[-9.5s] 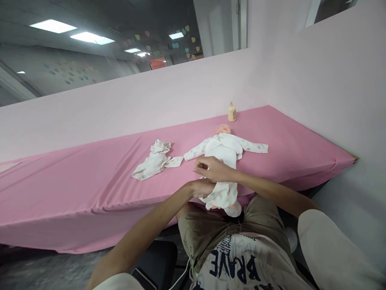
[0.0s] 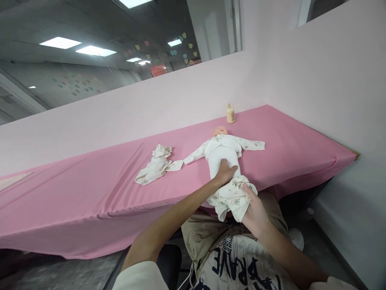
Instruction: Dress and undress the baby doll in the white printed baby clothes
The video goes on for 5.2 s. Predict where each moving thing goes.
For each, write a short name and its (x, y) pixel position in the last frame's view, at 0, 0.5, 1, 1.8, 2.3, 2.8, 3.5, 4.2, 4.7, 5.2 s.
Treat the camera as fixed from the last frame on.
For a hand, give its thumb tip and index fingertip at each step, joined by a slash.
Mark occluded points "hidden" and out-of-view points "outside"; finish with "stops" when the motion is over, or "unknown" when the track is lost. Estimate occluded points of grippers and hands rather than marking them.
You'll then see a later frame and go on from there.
white printed baby pants: (233, 198) (235, 190) (231, 190) (233, 193) (230, 195) (229, 192) (228, 193) (229, 182) (229, 178) (229, 176)
left hand: (238, 166)/(226, 158) (240, 208)/(235, 180) (233, 202)/(240, 189) (229, 184)/(233, 188) (226, 182)/(231, 183) (224, 181)/(226, 179) (210, 193)/(212, 190) (206, 164)/(205, 168) (203, 162)/(204, 165) (207, 161)/(209, 161)

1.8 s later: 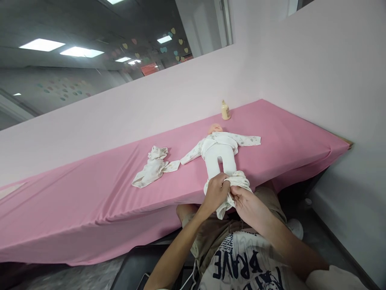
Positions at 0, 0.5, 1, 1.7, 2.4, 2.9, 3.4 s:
white printed baby pants: (230, 190) (227, 192) (227, 189) (226, 190) (227, 179) (226, 175) (227, 174)
left hand: (226, 182)/(230, 186) (223, 180)/(228, 181) (222, 178)/(223, 177) (208, 192)/(210, 188) (203, 163)/(202, 167) (199, 161)/(201, 164) (204, 160)/(206, 160)

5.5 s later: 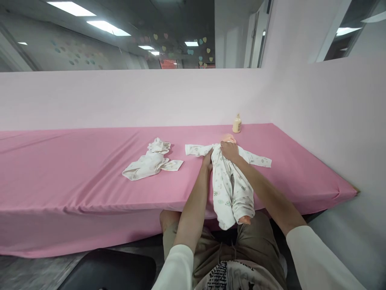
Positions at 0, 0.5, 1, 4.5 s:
right hand: (222, 147)/(221, 148) (247, 168)/(244, 169) (247, 168)/(246, 169) (219, 151)/(221, 151)

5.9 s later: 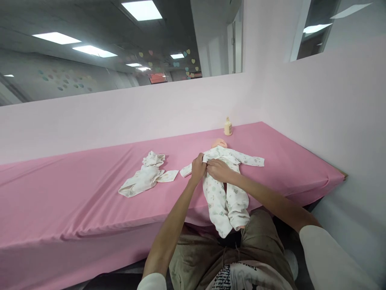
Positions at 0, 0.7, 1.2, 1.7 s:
left hand: (202, 161)/(205, 160) (201, 171)/(202, 170) (205, 178)/(207, 176) (214, 164)/(215, 165)
right hand: (208, 169)/(209, 173) (234, 161)/(232, 158) (243, 162)/(242, 166) (242, 168)/(243, 174)

